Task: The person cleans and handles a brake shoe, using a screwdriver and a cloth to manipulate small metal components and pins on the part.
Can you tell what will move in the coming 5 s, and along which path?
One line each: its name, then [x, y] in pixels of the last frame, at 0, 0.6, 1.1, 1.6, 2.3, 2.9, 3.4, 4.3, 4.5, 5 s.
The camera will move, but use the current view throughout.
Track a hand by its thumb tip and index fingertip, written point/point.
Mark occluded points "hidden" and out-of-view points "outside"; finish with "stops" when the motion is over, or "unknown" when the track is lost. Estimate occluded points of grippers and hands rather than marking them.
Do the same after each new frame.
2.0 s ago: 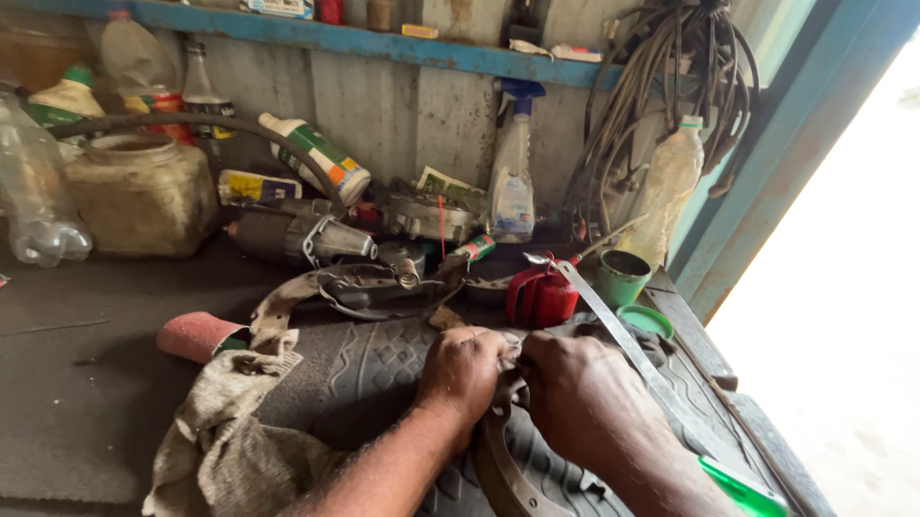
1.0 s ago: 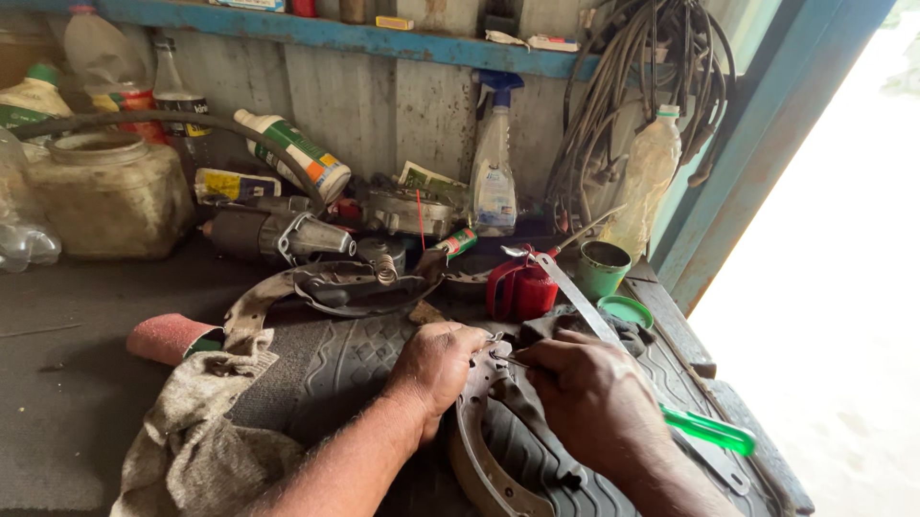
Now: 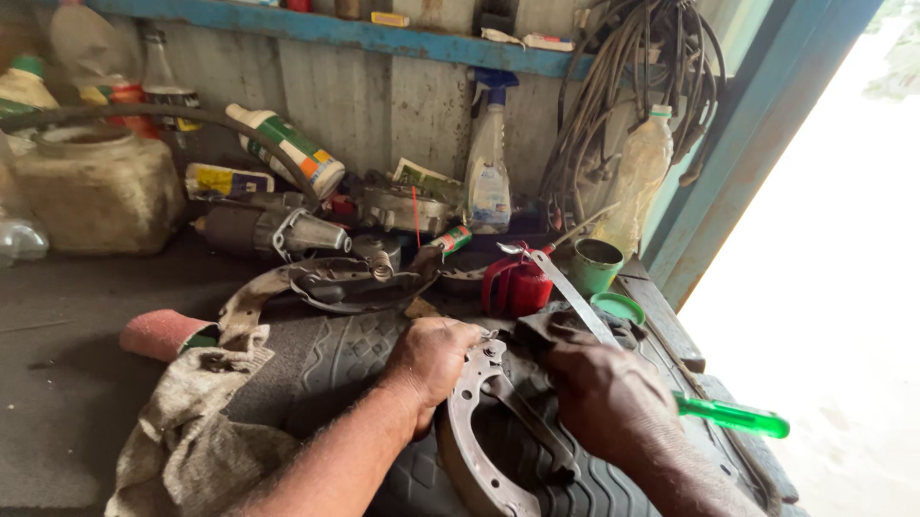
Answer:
green-handled screwdriver: [690, 406] [658, 377] [661, 390] [671, 397] [676, 396] [683, 388] [671, 406] [666, 387] [687, 381] [689, 460]
left hand: [476, 335]/[484, 351] [478, 340]/[483, 358] [482, 337]/[484, 358] [484, 343]/[483, 365] [479, 337]/[481, 358] [481, 336]/[486, 358] [480, 340]/[484, 359] [490, 332]/[494, 350] [488, 325]/[494, 349] [480, 317]/[493, 339]
right hand: [556, 370]/[540, 360] [519, 363]/[501, 351] [526, 364]/[514, 362] [530, 375]/[512, 360] [535, 370]/[524, 352] [545, 380]/[528, 375] [521, 379]/[509, 366] [524, 376]/[516, 362] [560, 362]/[542, 344] [515, 391]/[520, 360]

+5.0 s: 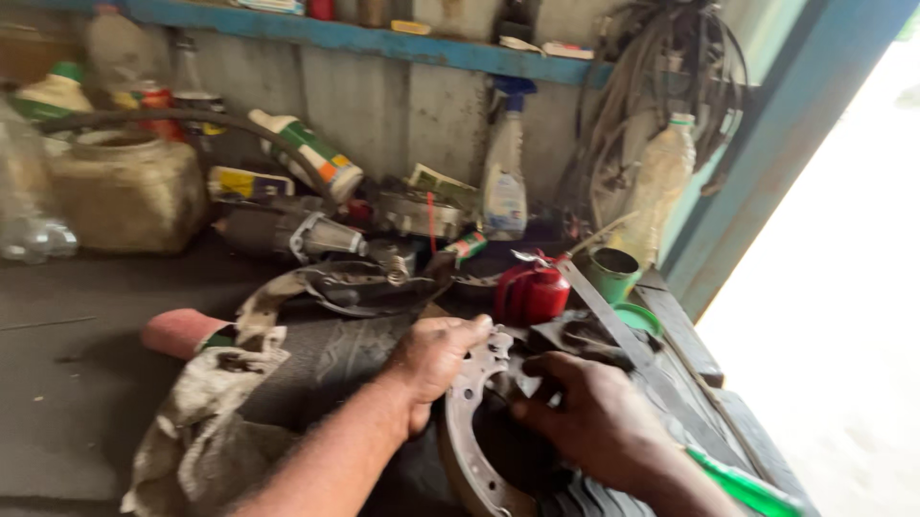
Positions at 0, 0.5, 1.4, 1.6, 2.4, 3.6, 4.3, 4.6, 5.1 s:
curved metal brake shoe with lever: [460, 414] [436, 410] [451, 402] [456, 407] [461, 403] [461, 396] [457, 356] [454, 351] [504, 372]
left hand: [488, 319]/[500, 341] [494, 340]/[522, 352] [482, 316]/[501, 342] [478, 312]/[498, 333] [477, 314]/[495, 335] [487, 318]/[506, 338] [479, 297]/[477, 281] [459, 276]/[464, 264] [516, 324]/[513, 302]
right hand: [521, 394]/[527, 362] [568, 386]/[555, 352] [549, 384]/[549, 369] [483, 421]/[477, 401] [481, 384]/[495, 355] [530, 399]/[511, 382] [529, 370]/[519, 361] [535, 365]/[529, 360] [533, 363]/[512, 354]

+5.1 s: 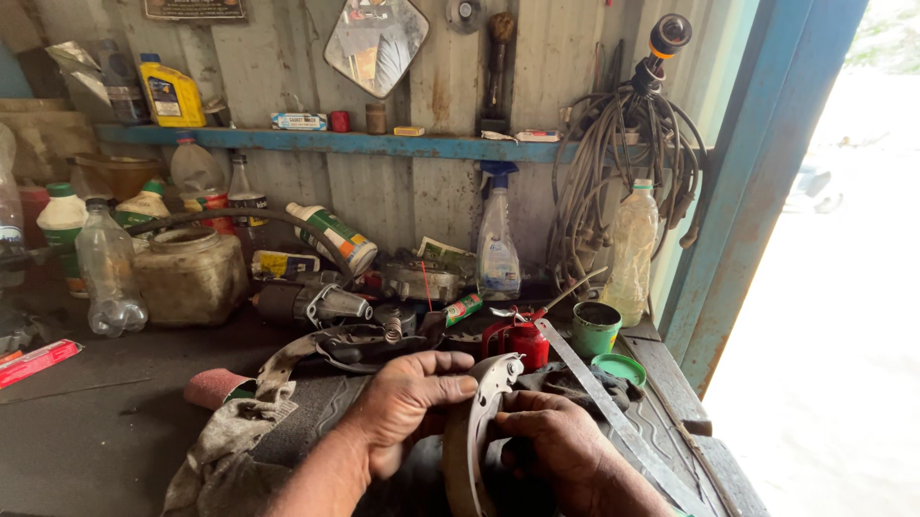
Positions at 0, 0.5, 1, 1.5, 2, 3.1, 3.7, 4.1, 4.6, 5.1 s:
curved metal brake shoe with lever: [470, 424] [461, 429] [465, 445] [464, 451] [464, 454] [443, 410] [441, 435] stops
red oil can with spout: [520, 345] [520, 345] [520, 345] [513, 326] [516, 341] [549, 428] [579, 451] [567, 453] [565, 451] [566, 459]
left hand: [471, 381]/[477, 363] [468, 384]/[472, 375] [468, 403]/[472, 398] [463, 412]/[474, 376] [454, 390]/[456, 381] [429, 379]/[436, 378] [435, 388]/[442, 390] stops
right hand: [498, 416]/[483, 409] [487, 427]/[477, 418] [505, 415]/[503, 412] [464, 330]/[464, 325] [518, 303]/[527, 292] [459, 455]/[489, 431] [503, 497]/[534, 460] [492, 507]/[518, 465] [496, 513]/[513, 468] [493, 511]/[510, 473]

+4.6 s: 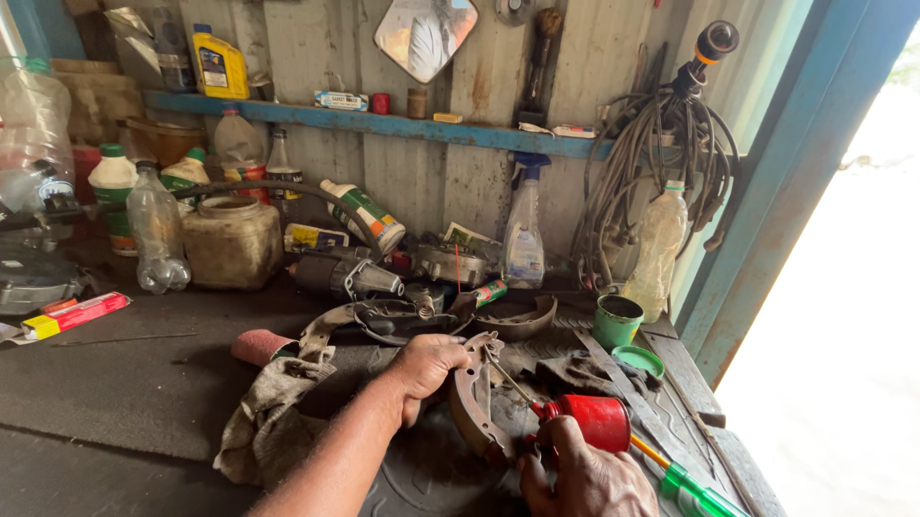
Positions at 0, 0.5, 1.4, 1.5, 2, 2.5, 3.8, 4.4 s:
curved metal brake shoe with lever: [471, 395] [472, 395] [463, 410] [458, 408] [442, 408] [447, 404] [452, 399] [481, 388]
red oil can with spout: [591, 424] [592, 430] [602, 423] [606, 423] [601, 422] [592, 409] [558, 329] [561, 331]
left hand: [468, 359]/[475, 360] [469, 358]/[476, 358] [470, 357]/[476, 364] [466, 354]/[470, 363] [459, 351]/[458, 361] [462, 350]/[463, 363] [458, 347]/[460, 358] [486, 341]/[501, 336]
right hand: [530, 469]/[546, 432] [527, 467]/[543, 436] [529, 438]/[557, 405] [530, 436]/[560, 404] [522, 440]/[550, 402] [562, 396]/[581, 382] [560, 303]/[569, 312] [491, 383]/[489, 373]

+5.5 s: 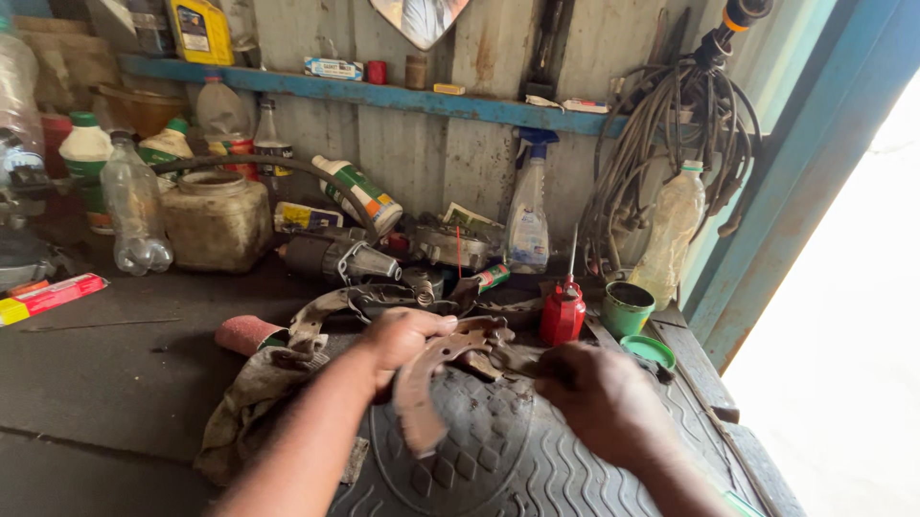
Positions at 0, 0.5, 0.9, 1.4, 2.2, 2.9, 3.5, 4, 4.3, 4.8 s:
curved metal brake shoe with lever: [421, 371] [430, 376] [453, 396] [469, 398] [455, 395] [445, 389] [459, 402] [470, 406] [461, 398] [456, 396]
left hand: [453, 320]/[462, 333] [468, 326]/[476, 343] [481, 339]/[488, 342] [486, 347]/[496, 343] [480, 341]/[489, 337] [473, 326]/[489, 333] [491, 343]/[504, 346] [501, 346]/[512, 344] [487, 340]/[497, 341] [488, 341]/[494, 335]
right hand: [534, 384]/[540, 368] [565, 392]/[571, 380] [541, 419]/[542, 401] [508, 400]/[509, 402] [518, 345]/[510, 365] [523, 323]/[506, 344] [527, 331]/[497, 349] [534, 329]/[502, 355] [549, 332]/[528, 351] [537, 330]/[513, 347]

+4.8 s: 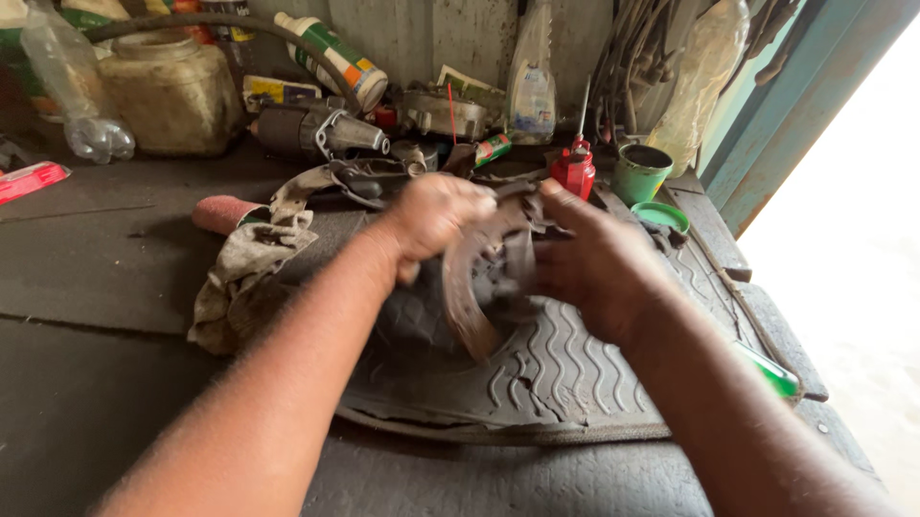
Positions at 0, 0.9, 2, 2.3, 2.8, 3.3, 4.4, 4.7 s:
curved metal brake shoe with lever: [460, 266] [457, 264] [465, 254] [466, 264] [465, 266] [472, 264] [440, 238] [465, 253]
left hand: [494, 205]/[501, 200] [489, 205]/[494, 198] [492, 193]/[501, 197] [498, 201]/[502, 196] [503, 199]/[512, 201] [507, 201]/[513, 195] [470, 177]/[482, 184] [492, 190]/[498, 189]
right hand: [553, 181]/[524, 208] [549, 183]/[526, 208] [547, 181]/[525, 204] [542, 187]/[521, 210] [535, 182]/[513, 206] [546, 183]/[523, 207] [565, 175]/[540, 197] [547, 178]/[528, 202]

